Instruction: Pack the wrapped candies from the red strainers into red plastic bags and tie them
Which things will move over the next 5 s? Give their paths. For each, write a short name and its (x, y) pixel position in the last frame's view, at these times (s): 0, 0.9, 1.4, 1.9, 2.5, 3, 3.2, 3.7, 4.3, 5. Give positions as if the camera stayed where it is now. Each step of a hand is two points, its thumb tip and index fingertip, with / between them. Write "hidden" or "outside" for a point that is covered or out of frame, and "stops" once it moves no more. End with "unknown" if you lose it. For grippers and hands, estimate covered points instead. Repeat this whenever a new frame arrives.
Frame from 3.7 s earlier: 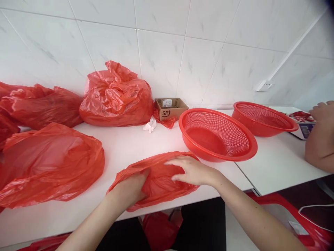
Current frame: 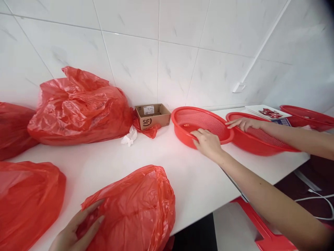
red plastic bag: hidden (139, 222) (139, 219) (141, 214) (142, 214) (141, 212) (142, 213) (140, 214) stops
red plastic strainer: (201, 127) (187, 141) stops
red and yellow candy packet: hidden (193, 131) (150, 189) (156, 187) stops
dark red candy packet with cream lettering: hidden hidden hidden hidden (176, 155) (182, 151) (170, 151) (133, 212) stops
small red wrapped candy: hidden (166, 147) hidden hidden hidden hidden hidden hidden (159, 156) (137, 186)
small orange wrapped candy: (186, 125) (186, 125) (186, 125) (186, 125) (186, 125) (186, 125) (186, 125) (186, 125) (186, 125) (168, 144)
right hand: (194, 138)/(191, 133) (192, 141)/(187, 134) (143, 202)/(144, 183) (187, 165)/(182, 161) (181, 167)/(169, 162) (181, 155)/(180, 151) (167, 154)/(169, 149) (164, 147)/(160, 140) (152, 163)/(156, 166) (169, 147)/(167, 147)

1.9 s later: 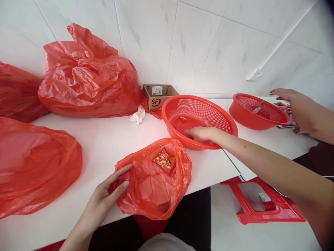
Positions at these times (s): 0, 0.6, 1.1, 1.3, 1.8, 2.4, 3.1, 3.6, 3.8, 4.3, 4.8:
red plastic bag: (153, 179) (155, 181) (154, 180) (154, 180) (150, 182) (145, 177) (147, 174) (148, 174) (148, 175) (151, 174) (155, 174)
dark red candy packet with cream lettering: hidden (184, 136) (190, 132) (181, 130) (144, 178) stops
small red wrapped candy: hidden hidden hidden hidden hidden (169, 133) (147, 158) stops
small orange wrapped candy: (182, 119) (182, 119) (182, 119) (182, 119) (182, 119) (182, 119) (176, 125) (153, 167) (163, 175) stops
small dark wrapped candy: (196, 141) (196, 141) (196, 141) (196, 141) (196, 141) (196, 141) (196, 141) (196, 141) (196, 141) (196, 140) (173, 123)
left hand: (129, 181)/(131, 166) (128, 180)/(131, 166) (126, 180)/(130, 167) (126, 179)/(129, 165) (123, 181)/(127, 164) (123, 179)/(125, 160) stops
right hand: (194, 145)/(188, 141) (189, 146)/(176, 141) (189, 135)/(189, 132) (181, 130)/(182, 127) (174, 126)/(170, 120) (168, 135)/(169, 140) (176, 129)/(174, 128) (156, 123)/(156, 124) (172, 129)/(168, 124) (195, 148)/(195, 143) (172, 130)/(173, 125)

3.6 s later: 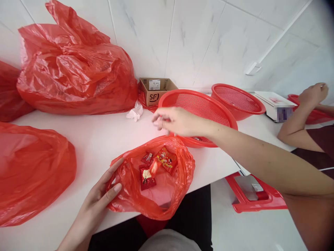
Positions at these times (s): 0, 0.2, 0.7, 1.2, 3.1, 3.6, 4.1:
red plastic bag: (152, 178) (152, 180) (155, 178) (160, 177) (155, 178) (230, 192) (133, 215)
red plastic strainer: (237, 101) (237, 101) (237, 101) (237, 101) (263, 73) (159, 87) (193, 113)
small orange wrapped candy: (154, 167) (165, 174) (165, 174) (165, 174) (165, 174) hidden hidden
small dark wrapped candy: (197, 139) (197, 139) (198, 137) (179, 119) hidden hidden hidden
left hand: (121, 179)/(122, 159) (121, 179)/(122, 158) (122, 179)/(122, 158) (122, 179)/(124, 159) (129, 171)/(117, 153) unknown
right hand: (158, 120)/(157, 121) (173, 125)/(169, 120) (197, 145)/(196, 140) (175, 127)/(175, 122) (250, 93)/(250, 91) (282, 147)/(238, 150) (212, 143)/(198, 140)

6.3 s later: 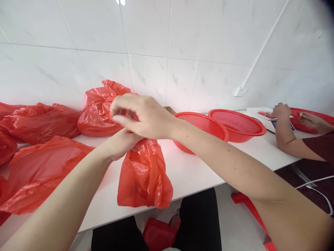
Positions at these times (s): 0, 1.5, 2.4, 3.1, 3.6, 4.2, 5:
red plastic bag: (145, 174) (153, 165) (150, 168) (150, 176) (154, 178) stops
left hand: (152, 129)/(152, 132) (145, 145)/(150, 127) (139, 153)/(150, 155) (143, 175)/(150, 170) (147, 185)/(154, 172) (143, 190)/(151, 175) (155, 155)/(154, 163)
right hand: (120, 118)/(123, 122) (153, 137)/(157, 135) (153, 168)/(165, 145) (155, 161)/(151, 168) (153, 148)/(153, 153) (155, 139)/(158, 144) (140, 139)/(138, 136)

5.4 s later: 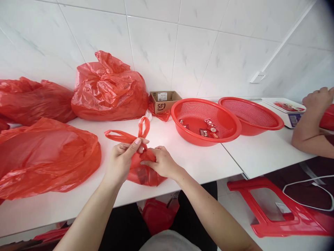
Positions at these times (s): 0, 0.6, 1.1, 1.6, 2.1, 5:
red plastic bag: (144, 167) (155, 168) (152, 160) (151, 171) (144, 171) hidden
left hand: (141, 140)/(143, 152) (145, 140)/(153, 142) (149, 150)/(148, 147) (146, 151)/(143, 145) (147, 152)/(149, 146) unknown
right hand: (140, 164)/(140, 157) (167, 117)/(164, 129) (168, 144)/(174, 148) (153, 157)/(151, 156) (153, 155)/(152, 154) (169, 165)/(172, 164)

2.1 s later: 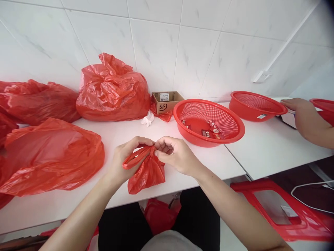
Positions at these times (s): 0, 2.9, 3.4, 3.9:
red plastic bag: (52, 155) (52, 155) (52, 155) (77, 164)
right hand: (155, 154)/(154, 153) (171, 164)/(174, 164) (171, 164)/(173, 164) (170, 164)/(171, 165)

